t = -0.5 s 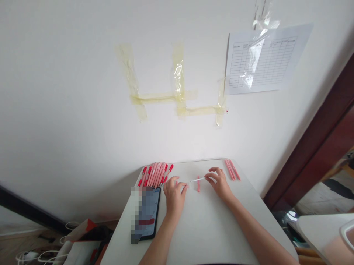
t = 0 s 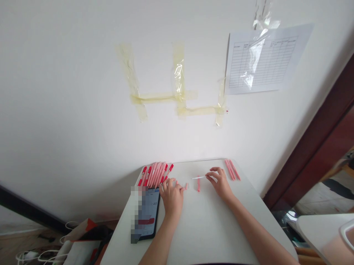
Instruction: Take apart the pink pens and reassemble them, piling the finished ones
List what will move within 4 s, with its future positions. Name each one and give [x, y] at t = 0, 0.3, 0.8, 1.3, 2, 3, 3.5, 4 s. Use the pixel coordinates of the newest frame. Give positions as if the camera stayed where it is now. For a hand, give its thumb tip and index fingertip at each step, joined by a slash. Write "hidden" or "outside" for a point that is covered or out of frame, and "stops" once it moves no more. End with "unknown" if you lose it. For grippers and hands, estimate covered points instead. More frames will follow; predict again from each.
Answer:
white pen refill: [200, 177] [201, 177] [200, 177] [200, 177] [200, 177] [183, 186] [182, 186] [182, 182]
left hand: [181, 188]/[182, 190] [181, 189]/[181, 189] [180, 188]/[181, 188] [179, 186]/[180, 189] [178, 187]/[179, 187] [175, 183]/[175, 182] stops
right hand: [208, 176]/[206, 177] [208, 176]/[206, 176] [208, 176]/[206, 176] [208, 176]/[206, 177] [208, 176]/[206, 177] [187, 177]/[185, 180] [183, 178]/[181, 180] [187, 176]/[182, 175]

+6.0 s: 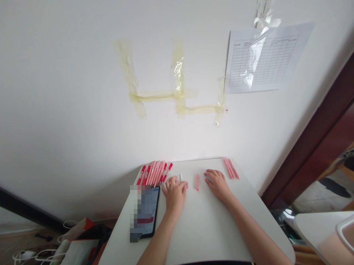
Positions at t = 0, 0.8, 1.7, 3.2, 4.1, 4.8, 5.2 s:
white pen refill: [181, 179] [181, 179] [181, 179] [181, 179] [182, 187] [188, 179] [193, 178]
small pink pen tip: [187, 185] [187, 186] [195, 187] [187, 186] stops
left hand: [183, 188]/[186, 185] [185, 187]/[187, 184] [193, 189]/[196, 184] [180, 184]/[182, 184] [175, 184]/[176, 183] [175, 184]/[177, 183] [179, 185]/[181, 185]
right hand: [207, 179]/[204, 174] [206, 178]/[204, 176] [196, 187]/[196, 189] [198, 179]/[197, 180] [185, 178]/[182, 181] [196, 171]/[193, 174] [203, 175]/[201, 177]

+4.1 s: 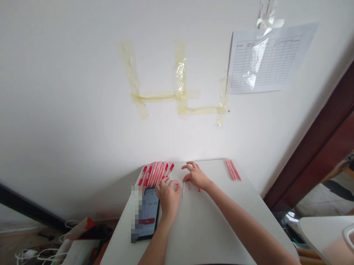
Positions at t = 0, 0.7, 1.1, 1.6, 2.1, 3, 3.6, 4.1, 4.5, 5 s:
white pen refill: [184, 188] [190, 180] [195, 179] [194, 181] [193, 183] [193, 184] [194, 184] [195, 183] [197, 180] [197, 178]
left hand: [176, 185]/[177, 184] [176, 185]/[178, 184] [181, 186]/[182, 186] [181, 187]/[183, 186] [181, 187]/[183, 186] [184, 187]/[186, 187] [183, 187]/[185, 186] [184, 187]/[186, 184] [178, 187]/[177, 183] [176, 186]/[176, 186]
right hand: [187, 179]/[183, 182] [197, 172]/[195, 175] [205, 176]/[202, 178] [205, 179]/[202, 180] [204, 179]/[201, 181] [203, 181]/[199, 181] [204, 182]/[201, 183] [205, 181]/[202, 182] [206, 180]/[203, 180] [206, 179]/[203, 179]

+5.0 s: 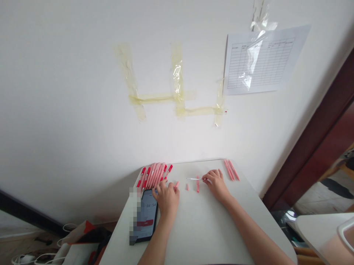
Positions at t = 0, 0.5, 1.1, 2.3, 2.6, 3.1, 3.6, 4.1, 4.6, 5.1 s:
white pen refill: [196, 179] [194, 179] [193, 181] [193, 184] [194, 185] [193, 184] [186, 178] [179, 180] stops
pink pen barrel: [177, 185] [179, 183] [180, 184] [186, 187] [187, 187] [187, 187] [181, 185] [178, 187] [178, 187] hidden
left hand: [175, 188]/[175, 187] [177, 186]/[178, 185] [177, 186]/[179, 184] [184, 188]/[186, 186] [185, 188]/[187, 187] [185, 188]/[187, 187] [180, 186]/[180, 186] [176, 188]/[176, 188] [177, 188]/[176, 188] [185, 189]/[186, 187]
right hand: [205, 179]/[202, 180] [205, 179]/[202, 179] [205, 179]/[201, 180] [199, 183]/[195, 183] [199, 184]/[195, 184] [199, 182]/[196, 182] [202, 180]/[199, 170] [202, 180]/[200, 170] [202, 180]/[199, 172] [195, 184]/[192, 182]

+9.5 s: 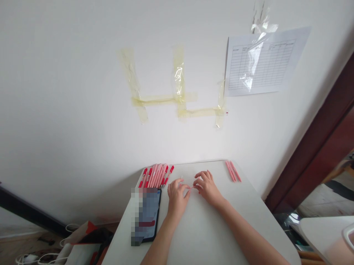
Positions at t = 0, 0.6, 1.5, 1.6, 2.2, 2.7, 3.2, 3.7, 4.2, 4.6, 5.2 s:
pink pen section with red end: [199, 191] [199, 191] [199, 191] [199, 191] [199, 191] [200, 187] [197, 186] [196, 182] [195, 185] [193, 186] [195, 178]
right hand: [196, 185]/[194, 185] [196, 185]/[194, 186] [196, 185]/[194, 186] [196, 185]/[194, 187] [195, 186]/[193, 187] [201, 181]/[194, 179] [203, 182]/[199, 183] [202, 180]/[198, 180] [200, 182]/[196, 182] [200, 182]/[196, 182] [200, 179]/[197, 179]

